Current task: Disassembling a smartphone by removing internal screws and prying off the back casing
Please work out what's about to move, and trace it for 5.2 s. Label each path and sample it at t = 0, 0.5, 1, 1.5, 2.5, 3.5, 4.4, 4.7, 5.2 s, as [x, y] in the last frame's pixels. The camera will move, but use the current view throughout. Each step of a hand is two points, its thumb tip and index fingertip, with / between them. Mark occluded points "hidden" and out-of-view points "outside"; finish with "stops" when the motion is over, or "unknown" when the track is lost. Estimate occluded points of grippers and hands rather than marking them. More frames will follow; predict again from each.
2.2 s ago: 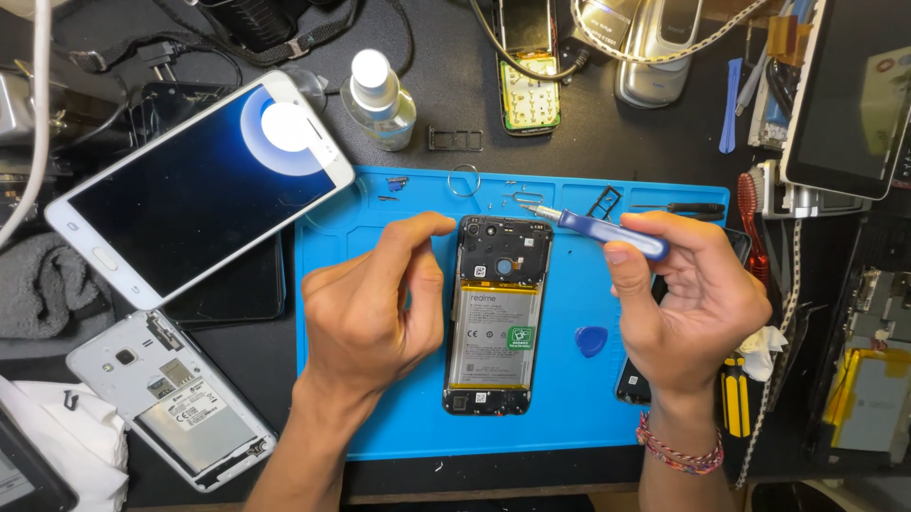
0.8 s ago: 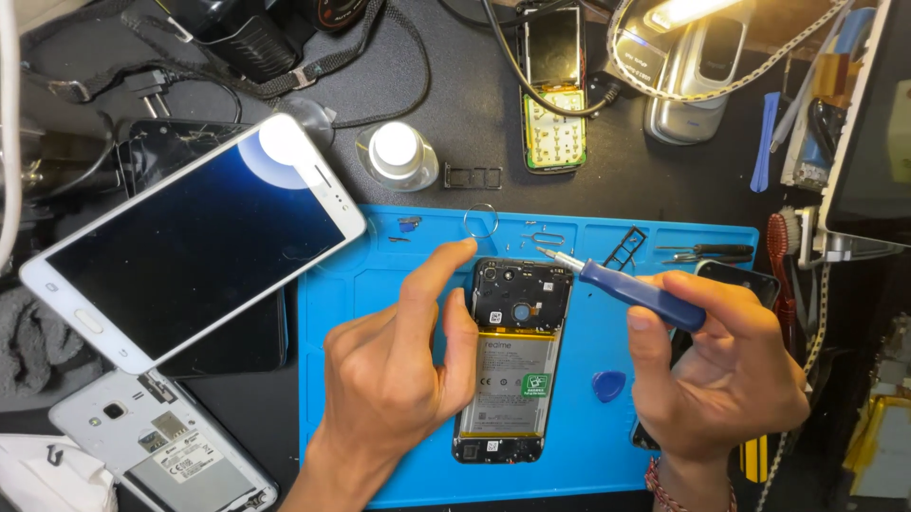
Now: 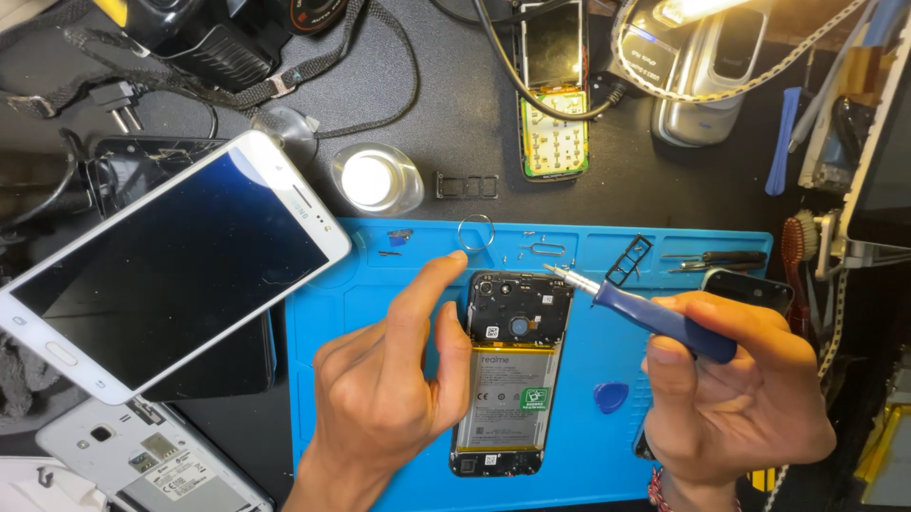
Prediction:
blue-handled screwdriver: [648, 314] [672, 323] [656, 351] [600, 365] [565, 401] [512, 390] [508, 400] [480, 382] [427, 395]
left hand: [438, 302]/[450, 264] [443, 307]/[457, 262] [400, 304]/[425, 277] [380, 321]/[408, 295] [462, 428]/[467, 427] [453, 436]/[434, 450] [458, 441]/[423, 460] [432, 424]/[411, 464] [424, 465]/[400, 488]
right hand: [665, 335]/[706, 307] [718, 350]/[732, 301] [695, 409]/[703, 349] [630, 427]/[650, 374] [604, 464]/[615, 423] [662, 423]/[658, 438] [691, 437]/[650, 444] [732, 485]/[626, 449] [653, 470]/[594, 456]

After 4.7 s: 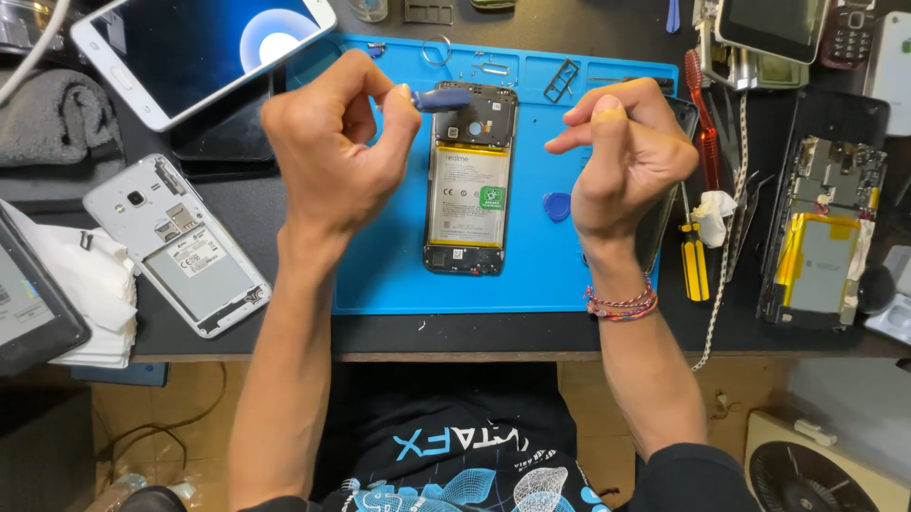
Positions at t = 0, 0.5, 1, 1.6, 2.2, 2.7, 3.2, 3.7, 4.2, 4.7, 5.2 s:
blue-handled screwdriver: [438, 100] [404, 150] stops
opened phone body with exposed battery: [470, 179] [470, 179] [469, 179] [475, 180] [477, 182] [537, 180] [545, 176] [546, 176] [536, 178] [495, 197] [512, 196]
left hand: [399, 88]/[384, 127] [400, 199]/[381, 217] [390, 203]/[365, 241] [442, 194]/[424, 173] [465, 203]/[435, 167] [532, 211]/[549, 156] [498, 190]/[489, 143] [511, 183]/[520, 171] [499, 184]/[516, 160] [532, 224]/[546, 197] [503, 200]/[511, 182]
right hand: [612, 100]/[551, 141] [555, 93]/[522, 124] [449, 168]/[469, 82] [434, 212]/[453, 92] [463, 200]/[460, 98] [523, 156]/[538, 48] [562, 155]/[577, 22] [583, 106]/[584, 24] [605, 93]/[569, 33] [537, 128]/[540, 56] [542, 113]/[546, 75]

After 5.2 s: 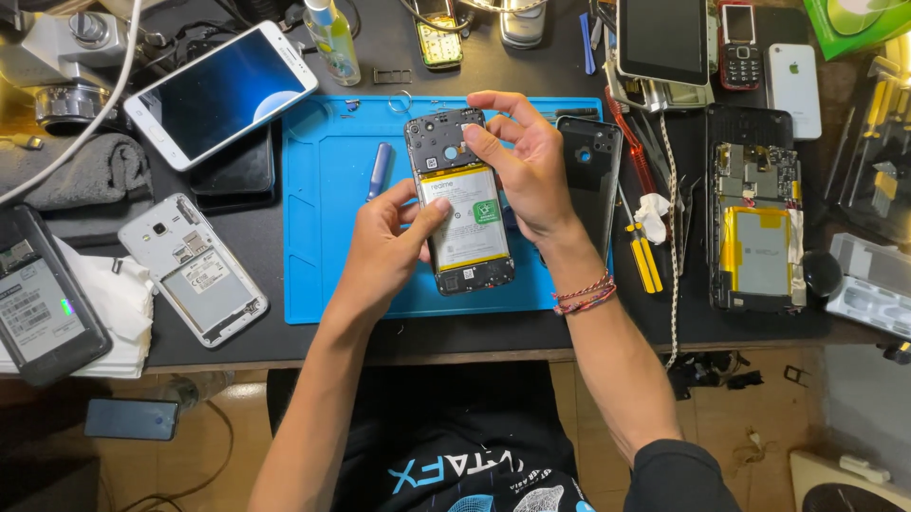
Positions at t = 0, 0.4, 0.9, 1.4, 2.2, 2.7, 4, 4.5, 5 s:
light blue phone back cover: [587, 189] [587, 189] [587, 189] [587, 189] [602, 179] [606, 185] [600, 224] [550, 214] [532, 236]
left hand: [445, 200]/[455, 189] [437, 199]/[443, 180] [435, 197]/[437, 179] [450, 198]/[423, 184] [626, 219]/[606, 198] [612, 231]/[609, 211] [571, 257]/[576, 236] [497, 221]/[509, 212] [528, 208]/[509, 198]
right hand: [467, 130]/[469, 104] [466, 132]/[465, 105] [454, 141]/[459, 111] [450, 157]/[449, 132] [663, 187]/[636, 169] [664, 173]/[653, 144] [620, 182]/[632, 144] [599, 172]/[604, 123] [570, 193]/[573, 137]

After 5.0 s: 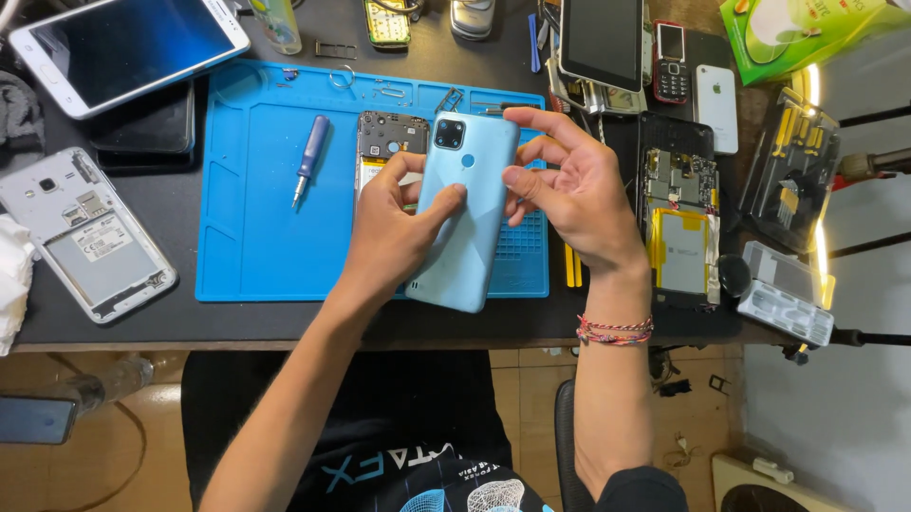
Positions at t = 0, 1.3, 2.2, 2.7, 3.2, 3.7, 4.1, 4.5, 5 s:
light blue phone back cover: [461, 210] [465, 219] [387, 163] [406, 171] [398, 167] [392, 161] [371, 150] [373, 143] [264, 126]
left hand: [461, 186]/[445, 177] [467, 191]/[464, 190] [371, 136]/[369, 133] [387, 145]/[387, 142] [376, 137]/[372, 133] [370, 129]/[366, 127] [353, 132]/[333, 121] [366, 136]/[335, 104] [236, 103]/[219, 57]
right hand: [501, 170]/[507, 116] [501, 176]/[505, 118] [473, 203]/[473, 136] [453, 245]/[445, 208] [469, 224]/[448, 200] [472, 215]/[455, 192] [456, 214]/[445, 168] [452, 219]/[443, 176] [431, 213]/[424, 187]

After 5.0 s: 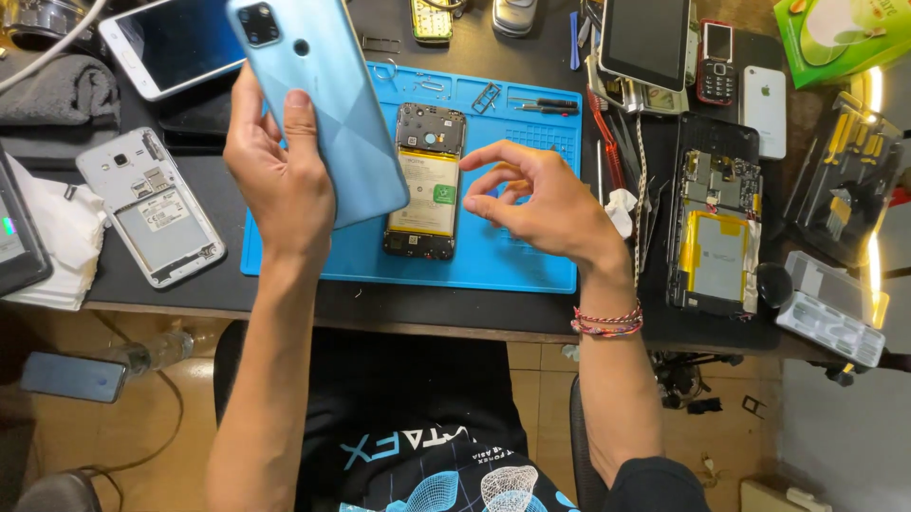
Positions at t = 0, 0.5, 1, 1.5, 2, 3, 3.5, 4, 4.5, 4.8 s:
light blue phone back cover: [320, 107] [442, 181] [443, 178] [463, 177] [475, 170] [388, 100] [396, 107] [400, 116] stops
left hand: [295, 87]/[283, 44] [428, 163]/[421, 116] [417, 162]/[407, 113] [455, 182]/[451, 129] [445, 166]/[447, 126] [364, 79]/[365, 35] [377, 88]/[380, 46] [380, 96]/[383, 59] stops
right hand: [466, 201]/[460, 176] [454, 208]/[474, 141] [454, 208]/[484, 119] [457, 223]/[484, 126] [477, 200]/[505, 122] [484, 99]/[491, 75] [477, 86]/[484, 72] [492, 103]/[493, 87] [494, 102]/[484, 81] [494, 102]/[488, 79]

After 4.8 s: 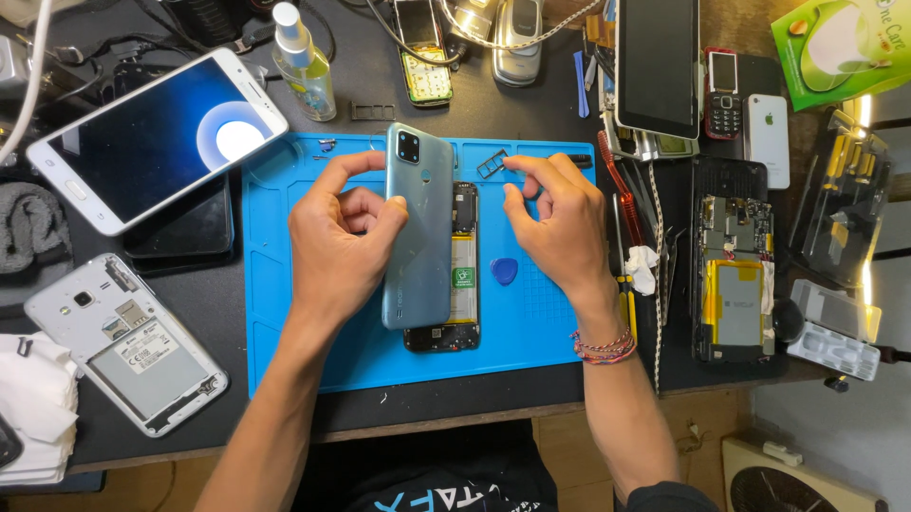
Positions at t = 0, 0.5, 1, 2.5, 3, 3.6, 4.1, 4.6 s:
light blue phone back cover: [419, 226] [435, 232] [443, 238] [455, 186] [429, 195] [443, 221] [371, 216] [387, 249]
left hand: [395, 208]/[393, 163] [440, 234]/[423, 162] [465, 262]/[441, 169] [448, 238]/[421, 175] [431, 228]/[405, 163] [448, 257]/[431, 203] [320, 243]/[307, 182] [336, 262]/[322, 223]
right hand: [514, 188]/[506, 165] [509, 187]/[508, 165] [507, 185]/[504, 177] [507, 189]/[515, 165] [552, 160]/[564, 145] [462, 332]/[502, 148] [456, 301]/[486, 167] [488, 345]/[479, 244]

